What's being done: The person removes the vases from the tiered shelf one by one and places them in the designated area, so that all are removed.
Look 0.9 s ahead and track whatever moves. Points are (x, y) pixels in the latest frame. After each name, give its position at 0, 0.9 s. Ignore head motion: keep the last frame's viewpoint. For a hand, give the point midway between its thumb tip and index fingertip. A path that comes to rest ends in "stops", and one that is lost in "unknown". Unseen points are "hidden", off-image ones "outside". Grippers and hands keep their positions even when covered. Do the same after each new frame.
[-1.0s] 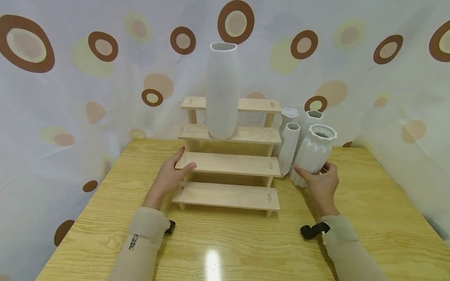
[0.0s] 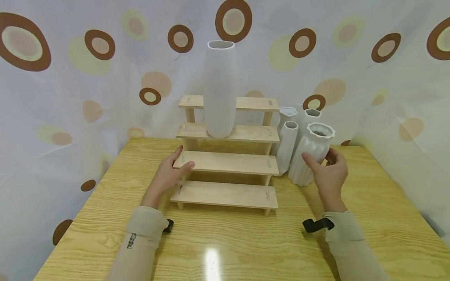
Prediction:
right hand: (317, 149) (328, 138)

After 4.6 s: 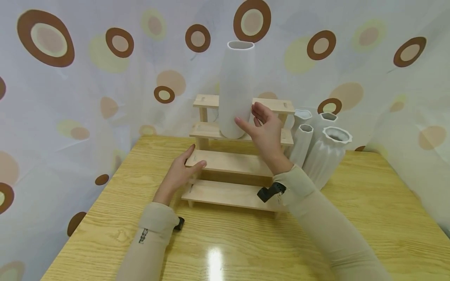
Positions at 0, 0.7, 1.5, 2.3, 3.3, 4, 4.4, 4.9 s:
tall smooth white vase: (237, 91) (237, 91) (239, 92) (253, 97) (282, 111) (296, 119) (307, 126) (320, 132)
right hand: (249, 111) (240, 107) (242, 107) (255, 114) (280, 128) (294, 136) (304, 141) (315, 148)

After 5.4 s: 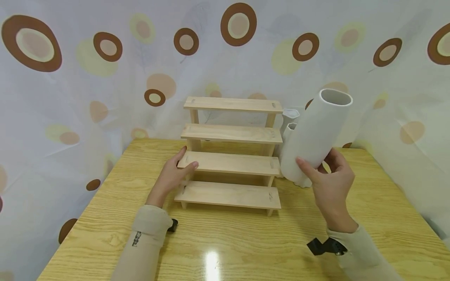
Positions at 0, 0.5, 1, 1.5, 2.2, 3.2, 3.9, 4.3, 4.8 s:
tall smooth white vase: (314, 137) (316, 146) (312, 156) (306, 162) (301, 166) stops
right hand: (309, 151) (313, 160) (309, 167) (305, 172) (302, 176) (303, 178) (307, 182) (312, 187) (307, 191)

